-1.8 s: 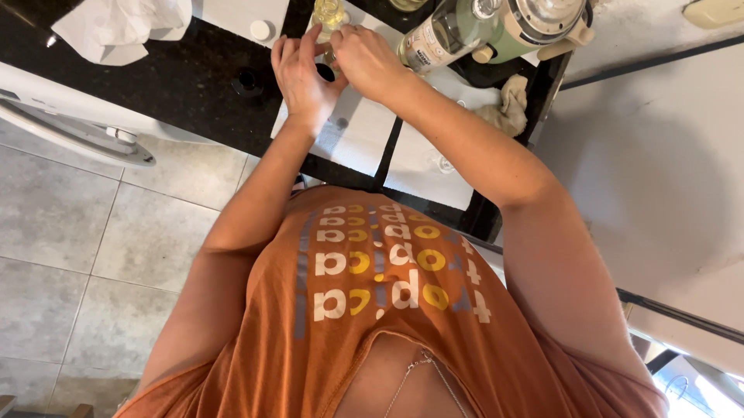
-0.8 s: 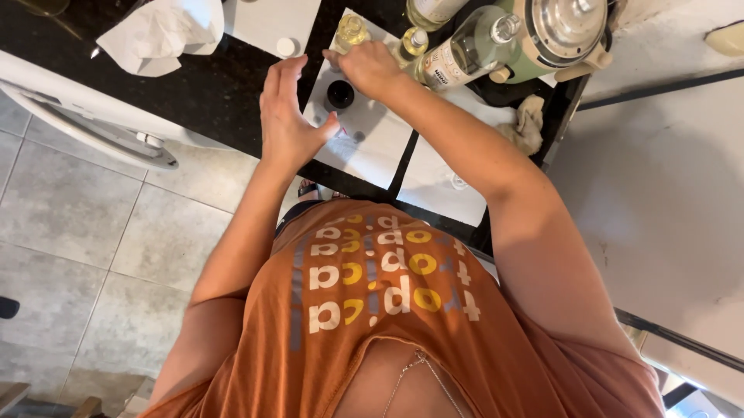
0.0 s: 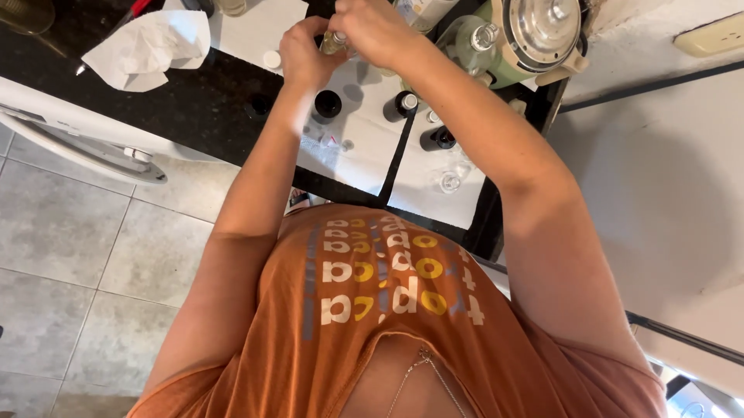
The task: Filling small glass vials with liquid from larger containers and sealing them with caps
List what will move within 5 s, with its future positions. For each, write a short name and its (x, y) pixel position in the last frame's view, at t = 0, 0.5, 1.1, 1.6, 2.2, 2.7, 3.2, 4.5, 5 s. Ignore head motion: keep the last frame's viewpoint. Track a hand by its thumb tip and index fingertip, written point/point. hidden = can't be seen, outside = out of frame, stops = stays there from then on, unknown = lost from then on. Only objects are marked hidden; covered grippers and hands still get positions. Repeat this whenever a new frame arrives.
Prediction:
small vial of yellow liquid: (334, 42) (331, 44) (328, 49) (336, 44) (336, 49) (336, 49) (336, 49) (337, 47) (351, 38)
small dark glass vial: (328, 104) (328, 104) (328, 104) (328, 104) (325, 107) (324, 114) (321, 117) (325, 78) (336, 59)
small silver vial cap: hidden hidden hidden hidden hidden (331, 106) hidden (329, 74) (339, 52)
left hand: (348, 55)/(334, 30) (349, 53)/(329, 25) (343, 55)/(332, 32) (345, 59)/(320, 16) (338, 122)/(314, 90) (345, 115)/(327, 91) (344, 115)/(327, 97) (338, 89)/(321, 57) (354, 102)/(318, 54)
right hand: (347, 43)/(336, 36) (324, 17)/(345, 24) (347, 41)/(344, 40) (374, 47)/(366, 36) (348, 64)/(351, 42) (341, 104)/(330, 100) (313, 106)/(361, 103) (352, 59)/(330, 29) unknown

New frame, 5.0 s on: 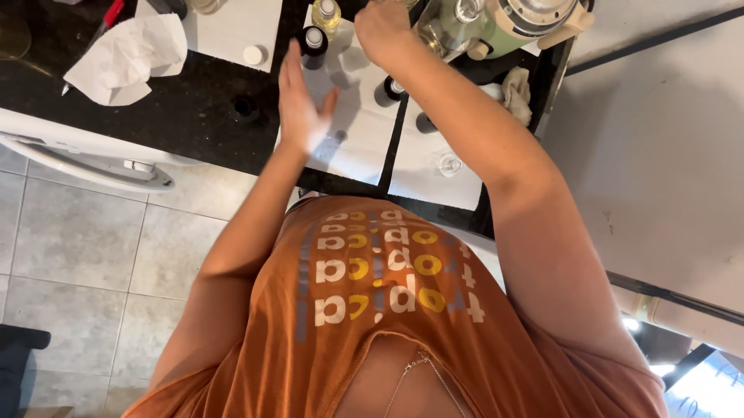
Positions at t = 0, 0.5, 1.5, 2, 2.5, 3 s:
left hand: (337, 86)/(291, 40) (321, 123)/(312, 94) (311, 149)/(306, 126) (340, 155)/(299, 102) (340, 156)/(304, 100) (338, 159)/(328, 92)

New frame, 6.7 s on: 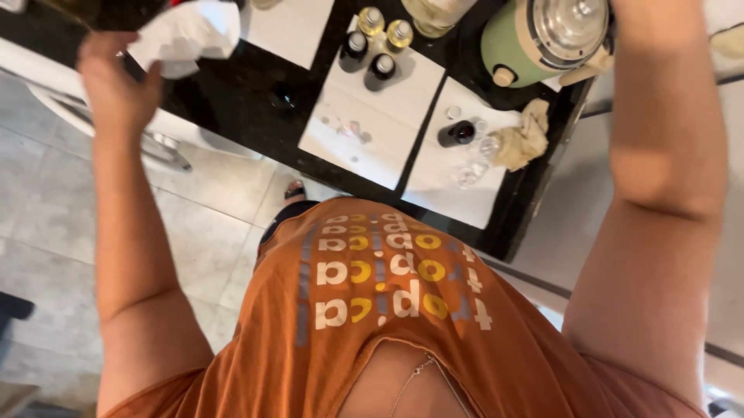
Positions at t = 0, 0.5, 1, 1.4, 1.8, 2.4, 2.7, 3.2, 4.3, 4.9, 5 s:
pen with red cap: hidden (159, 3) outside (376, 119) (467, 77) (458, 68) (461, 71) (462, 71) (467, 74) (421, 96) (414, 95)
stained paper towel sheet: (372, 107) (372, 107) (372, 107) (372, 107) (372, 107) (372, 107) (372, 107) (372, 107) (372, 107) (372, 107) (377, 88)
left hand: (154, 61)/(135, 36) (156, 15)/(160, 2) outside (350, 105)/(357, 79) (396, 143)/(405, 112) (399, 145)/(404, 114) (399, 144)/(404, 113) (399, 144)/(403, 113) (403, 140)/(408, 113) (331, 49)/outside (335, 57)/outside

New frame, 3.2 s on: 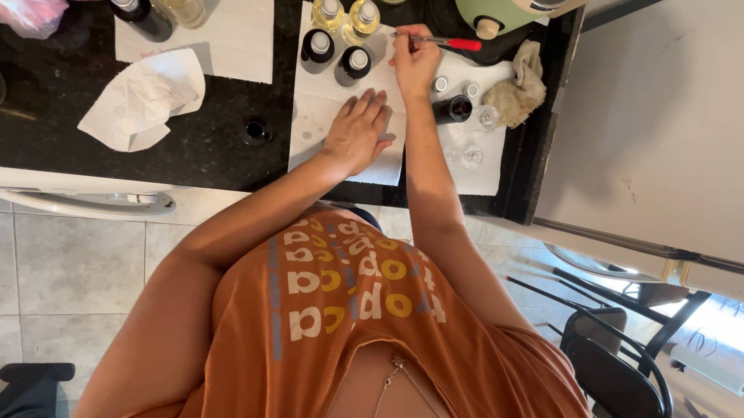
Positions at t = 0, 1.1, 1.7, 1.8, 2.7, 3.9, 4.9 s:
pen with red cap: (437, 41) (444, 43) (403, 86) (395, 88) (381, 92) (241, 75) (241, 75)
stained paper towel sheet: (332, 96) (332, 96) (332, 96) (355, 92) (333, 97) stops
left hand: (391, 141)/(387, 107) (393, 136)/(392, 105) (298, 75)/outside (303, 79)/outside (274, 65)/outside (374, 156)/(381, 121) (437, 159)/(429, 100)
right hand: (401, 35)/(396, 33) (409, 35)/(404, 37) (379, 76)/(398, 29) (367, 84)/(392, 24) (375, 67)/(389, 28) (370, 149)/(370, 118) (517, 126)/(519, 106)

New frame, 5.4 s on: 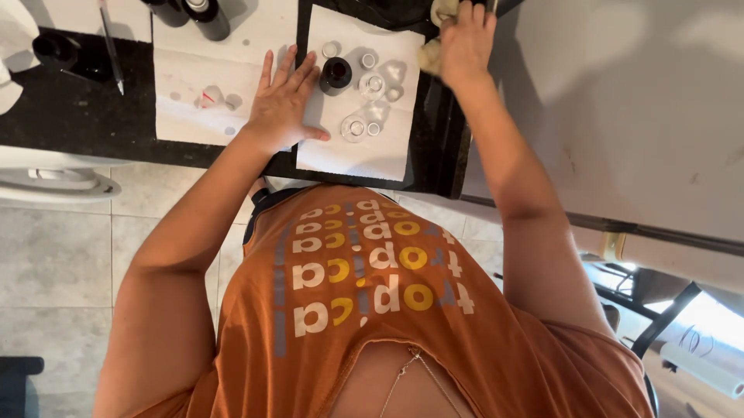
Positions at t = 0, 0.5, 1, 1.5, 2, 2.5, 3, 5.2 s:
small dark glass vial: (336, 75) (336, 75) (336, 75) (336, 75) (322, 60) stops
small empty clear vial: (372, 86) (372, 86) (372, 86) (372, 86) (353, 72) stops
small silver vial cap: (331, 50) (331, 50) (331, 50) (331, 50) (323, 44) (316, 38) (308, 120) (296, 126)
small silver vial cap: (369, 59) (369, 59) (369, 59) (369, 59) (369, 59) (384, 58) (387, 89) (364, 118)
left hand: (331, 140)/(318, 68) (325, 141)/(310, 70) (321, 128)/(308, 52) (319, 105)/(322, 21) (303, 81)/(325, 26) (313, 49)/(321, 31) (307, 132)/(311, 106) (304, 45)/outside
right hand: (431, 53)/(441, 32) (370, 63)/(355, 38) (389, 88)/(389, 60) (381, 85)/(372, 48) (357, 101)/(357, 42) (381, 72)/(375, 60) (385, 102)/(390, 85) outside

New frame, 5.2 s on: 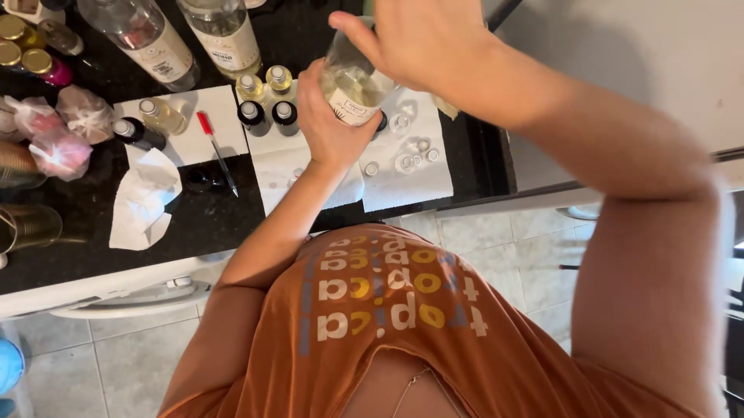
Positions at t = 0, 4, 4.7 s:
large clear bottle of pale yellow liquid: (358, 75) (359, 105) (517, 94)
left hand: (379, 106)/(320, 61) (396, 128)/(331, 80) (313, 190)/(297, 157)
right hand: (335, 23)/(407, 31) (397, 111)/(370, 43) (477, 135)/(546, 70)

